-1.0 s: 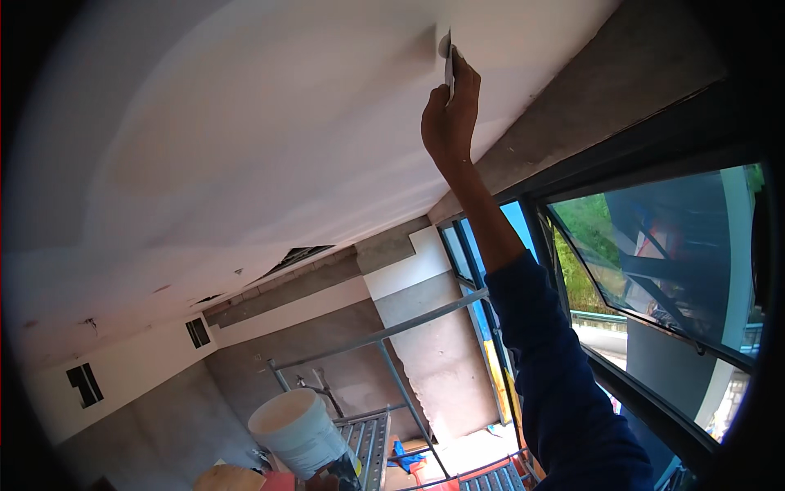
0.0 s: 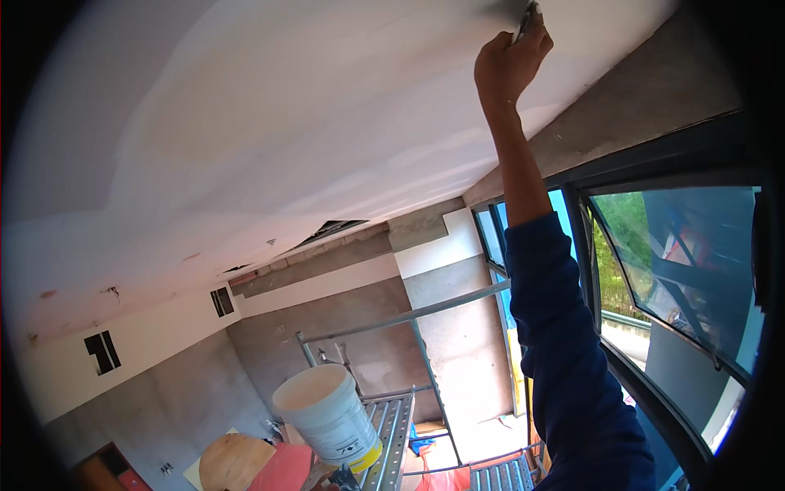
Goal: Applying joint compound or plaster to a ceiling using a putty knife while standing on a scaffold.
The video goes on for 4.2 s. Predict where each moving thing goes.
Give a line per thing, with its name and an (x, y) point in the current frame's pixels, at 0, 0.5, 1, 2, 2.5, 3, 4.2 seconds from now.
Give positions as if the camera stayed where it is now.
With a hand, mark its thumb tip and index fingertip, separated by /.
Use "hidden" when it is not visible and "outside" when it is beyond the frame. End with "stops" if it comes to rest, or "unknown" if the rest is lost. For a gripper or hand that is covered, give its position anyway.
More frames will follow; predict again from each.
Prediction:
plaster-coated flat scraper with dark grip: (525, 21) (269, 140) (557, 26) (550, 26) (286, 127) (289, 371) (348, 95)
wide putty knife with pale handle: (342, 480) outside (339, 481) (348, 469) outside (282, 400) (252, 444)
left hand: (335, 482)/(335, 475) outside (328, 490)/(332, 484) (342, 478)/(340, 471) outside/(312, 488) (259, 397)/(271, 387) (244, 454)/(238, 445)
right hand: (506, 34)/(532, 10) (268, 156)/(266, 121) (547, 44)/(562, 18) (535, 38)/(555, 11) (278, 150)/(288, 113) (311, 383)/(281, 360) (339, 109)/(362, 82)

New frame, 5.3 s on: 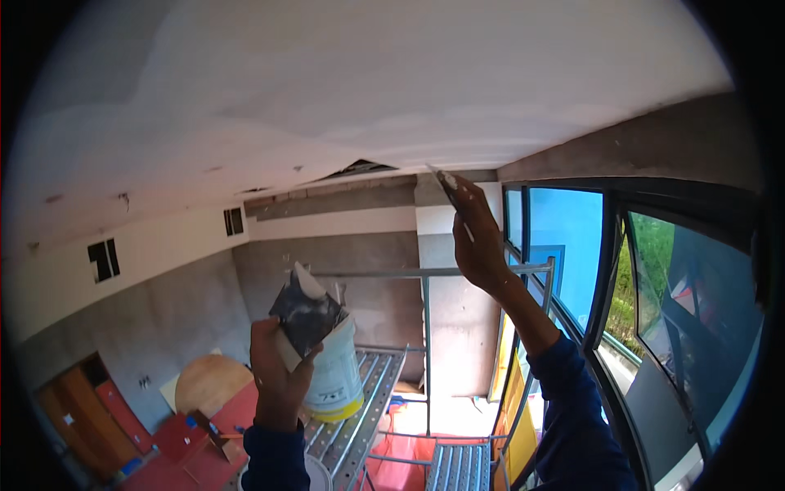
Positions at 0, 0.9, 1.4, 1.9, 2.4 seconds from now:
plaster-coated flat scraper with dark grip: (448, 194) (346, 44) (641, 6) (337, 17) (249, 164)
wide putty knife with pale handle: (305, 314) (252, 349) (265, 351) (219, 388) (206, 388)
left hand: (277, 313)/(294, 298) (220, 347)/(234, 334) (232, 346)/(245, 336) (188, 384)/(200, 371) (177, 390)/(188, 379)
right hand: (469, 212)/(452, 177) (343, 66)/(358, 28) (606, 13)/outside (329, 34)/(355, 3) (252, 182)/(244, 145)

